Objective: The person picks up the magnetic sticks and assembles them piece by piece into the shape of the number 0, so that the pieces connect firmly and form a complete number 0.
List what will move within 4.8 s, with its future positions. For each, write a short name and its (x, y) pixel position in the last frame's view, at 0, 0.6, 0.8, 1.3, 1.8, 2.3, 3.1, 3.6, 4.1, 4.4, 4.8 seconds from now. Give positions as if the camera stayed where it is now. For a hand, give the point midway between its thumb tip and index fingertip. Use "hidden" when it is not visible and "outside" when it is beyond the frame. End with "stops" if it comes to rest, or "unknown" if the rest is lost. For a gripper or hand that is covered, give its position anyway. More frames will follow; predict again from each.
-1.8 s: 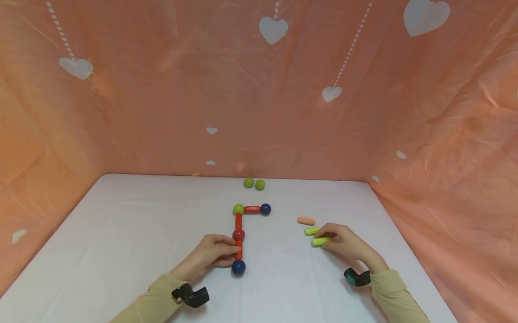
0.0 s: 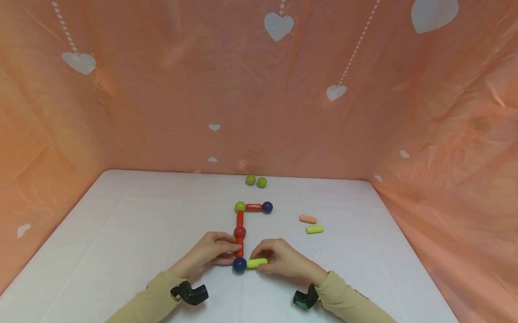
green magnetic ball: (261, 182) (261, 182) (261, 182) (261, 182) (261, 182) (262, 186) (273, 187) (282, 236) (276, 260) stops
left hand: (236, 245) (236, 258) stops
right hand: (250, 264) (250, 264) (251, 264) (267, 199) (261, 178) (257, 186) (267, 189) (277, 237) (270, 260) stops

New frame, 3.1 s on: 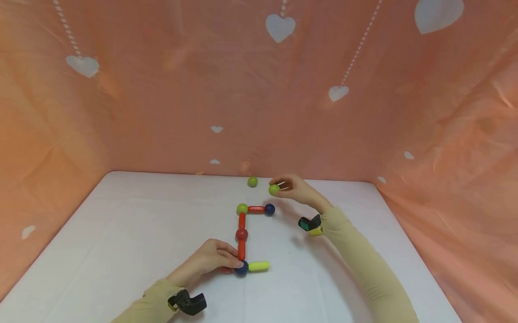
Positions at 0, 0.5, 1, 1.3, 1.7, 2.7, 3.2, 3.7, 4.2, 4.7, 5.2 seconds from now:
yellow-green magnetic stick: (316, 231) (316, 231) (316, 231) (316, 231) (316, 231) (316, 231) (318, 231) (316, 230) (297, 234) (276, 243) (276, 246)
green magnetic ball: (274, 189) (284, 238) (278, 263) stops
right hand: (269, 191) (279, 240) (272, 263) (270, 264) (271, 266) (308, 228) (312, 231) (308, 229) (290, 230) (271, 238) (271, 242)

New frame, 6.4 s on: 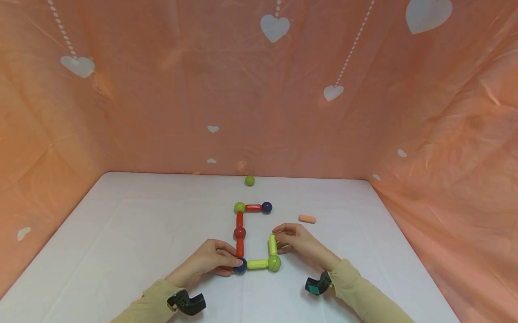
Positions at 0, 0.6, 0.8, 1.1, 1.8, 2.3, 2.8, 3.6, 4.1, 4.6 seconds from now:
green magnetic ball: (249, 180) (249, 180) (249, 180) (249, 180) (250, 184) (254, 182) (265, 194) (271, 225) (271, 231) (271, 232)
right hand: (271, 235) (266, 178) (257, 172) (251, 170) (244, 182) (248, 182) (260, 192) (267, 223) (267, 227) (267, 229)

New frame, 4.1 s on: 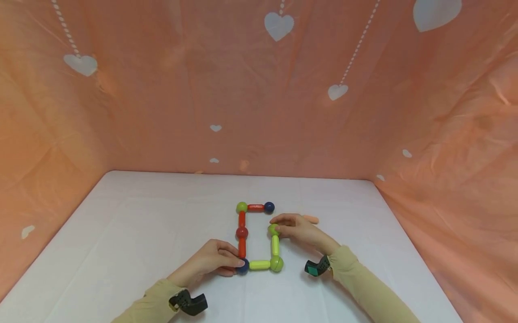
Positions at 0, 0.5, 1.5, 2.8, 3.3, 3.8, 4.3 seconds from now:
peach magnetic stick: (312, 219) (312, 219) (312, 219) (282, 213) (276, 217) (273, 219) (271, 219)
right hand: (270, 227) (270, 229) (302, 214) (278, 210) (273, 213) (269, 217) (268, 217)

